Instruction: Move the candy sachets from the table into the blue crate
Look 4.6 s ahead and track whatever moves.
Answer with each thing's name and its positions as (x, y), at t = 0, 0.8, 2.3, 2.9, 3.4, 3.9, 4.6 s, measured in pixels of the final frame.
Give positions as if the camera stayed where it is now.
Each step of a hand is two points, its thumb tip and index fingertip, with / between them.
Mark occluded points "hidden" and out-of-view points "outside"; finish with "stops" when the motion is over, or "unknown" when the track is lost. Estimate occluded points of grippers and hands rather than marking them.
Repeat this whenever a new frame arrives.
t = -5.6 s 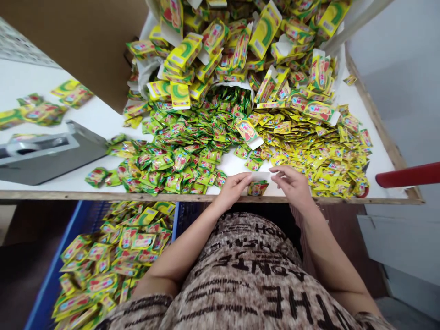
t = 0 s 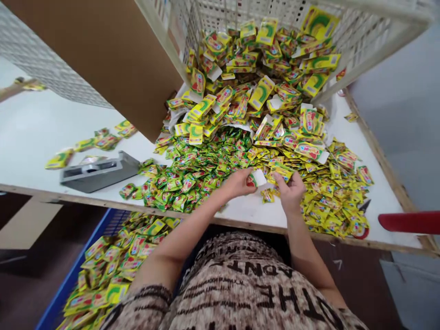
yellow-green candy box: (256, 181) (242, 208) (242, 208) (243, 208) (125, 226) hidden hidden
small bunch of candy sachets: (283, 172) (248, 196) hidden hidden hidden hidden hidden
small bunch of candy sachets: hidden hidden hidden hidden (268, 186) (252, 186) (271, 192)
left hand: (254, 186)/(252, 177) (247, 207)/(242, 202) (242, 198)/(244, 193) (244, 212)/(248, 205) (115, 225)/(112, 224) (122, 181)/(110, 172) (251, 165)/(260, 163)
right hand: (274, 176)/(277, 173) (250, 201)/(246, 199) (245, 198)/(245, 197) (260, 201)/(255, 193) (263, 181)/(266, 176) (248, 183)/(257, 179) (268, 192)/(271, 187)

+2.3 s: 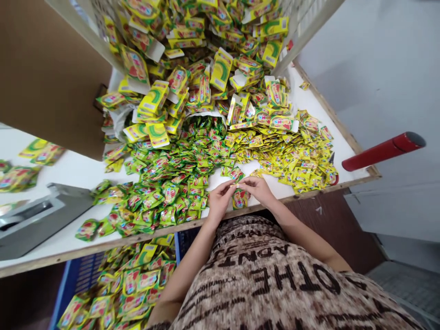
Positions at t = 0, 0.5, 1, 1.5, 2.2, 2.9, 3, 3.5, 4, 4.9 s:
yellow-green candy box: (240, 196) (241, 196) (107, 269) hidden hidden hidden hidden hidden hidden hidden
yellow-green candy box: hidden hidden hidden hidden (242, 150) (238, 185) (241, 187) (235, 193) stops
small bunch of candy sachets: hidden hidden (256, 167) (240, 172) (260, 172) (245, 171) (244, 175) hidden hidden hidden
left hand: (236, 187)/(236, 181) (242, 199)/(244, 191) (91, 275)/(85, 276) (76, 220)/(49, 215) (235, 152)/(242, 148) (240, 184)/(232, 177) (243, 186)/(235, 176) (242, 190)/(240, 187) (233, 186)/(234, 182) (235, 192)/(234, 186)
right hand: (240, 186)/(238, 185) (254, 183)/(246, 178) (251, 164)/(252, 158) (236, 171)/(243, 165) (258, 173)/(259, 168) (245, 174)/(240, 171) (246, 178)/(239, 177) (237, 189)/(234, 191) (234, 184)/(230, 183) (233, 186)/(237, 188)

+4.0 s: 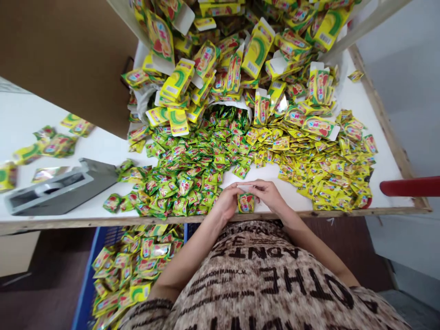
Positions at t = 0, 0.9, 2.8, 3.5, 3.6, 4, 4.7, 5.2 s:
yellow-green candy box: hidden hidden hidden (188, 122) (221, 157) (254, 198) stops
small bunch of candy sachets: hidden hidden (250, 188) (263, 187) (264, 187) (262, 176) (253, 182) (250, 187)
left hand: (246, 191)/(248, 185) (248, 198)/(247, 190) (85, 236)/(80, 232) (192, 129)/(186, 120) (223, 163)/(216, 156) (259, 195)/(251, 194) (254, 194)/(252, 191) (256, 194)/(254, 188)
right hand: (248, 189)/(243, 186) (247, 191)/(250, 192) (251, 189)/(245, 182) unknown

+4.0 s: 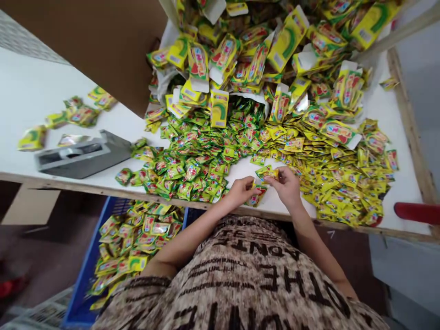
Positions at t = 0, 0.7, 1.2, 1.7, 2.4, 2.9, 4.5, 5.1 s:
small bunch of candy sachets: (268, 173) (259, 178) (255, 182) hidden hidden hidden hidden hidden
small bunch of candy sachets: hidden hidden hidden hidden hidden hidden (258, 160) (264, 181)
left hand: (262, 192)/(254, 190) (258, 190)/(256, 186) (259, 190)/(258, 184) (259, 193)/(256, 186) (248, 184)/(249, 180) (252, 192)/(253, 188) (125, 150)/(126, 144) (205, 117)/(204, 115)
right hand: (266, 177)/(272, 173) (264, 181)/(260, 185) (260, 186)/(252, 182) (254, 189)/(254, 192) (254, 183)/(251, 182) (256, 190)/(254, 189) (256, 164)/(258, 162) (261, 178)/(269, 178)

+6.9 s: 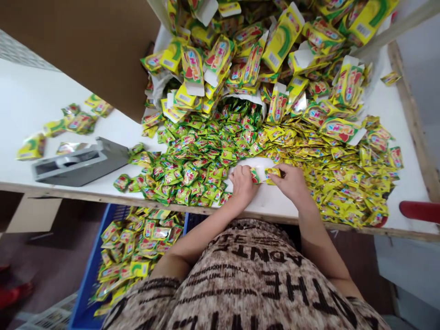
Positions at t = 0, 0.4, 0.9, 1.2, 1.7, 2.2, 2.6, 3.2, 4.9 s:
yellow-green candy box: (253, 176) (259, 183) (259, 182) (253, 193) (250, 198) (248, 200) (247, 200) (247, 200) hidden
small bunch of candy sachets: (273, 172) (270, 174) (268, 175) (261, 182) (254, 183) hidden hidden hidden hidden
left hand: (258, 180)/(250, 172) (257, 184)/(255, 179) (263, 187)/(256, 180) (254, 192)/(251, 190) (255, 196)/(254, 190) (247, 191)/(252, 192) (245, 189)/(246, 185) (248, 193)/(250, 189) unknown
right hand: (271, 173)/(270, 171) (271, 178)/(267, 175) (267, 176)/(261, 170) (263, 181)/(256, 181) (255, 184)/(249, 177) (259, 189)/(259, 186) (252, 187)/(250, 188) (252, 191)/(252, 190) (254, 172)/(259, 173)

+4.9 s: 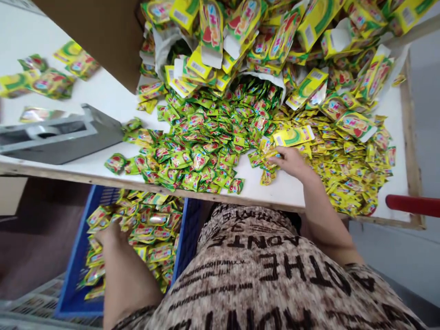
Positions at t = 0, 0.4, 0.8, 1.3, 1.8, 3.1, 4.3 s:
yellow-green candy box: (294, 137) (294, 137) (294, 137) (294, 137) (294, 137) (291, 136) (261, 186)
small bunch of candy sachets: (271, 159) (283, 179) (270, 170) (272, 168) (273, 168) (318, 168) (268, 173)
right hand: (268, 161)/(273, 163) (280, 181)/(282, 182) (272, 170)/(279, 173) (275, 170)/(275, 169) (271, 169)/(273, 170) (313, 170)/(313, 170) (265, 176)/(265, 170)

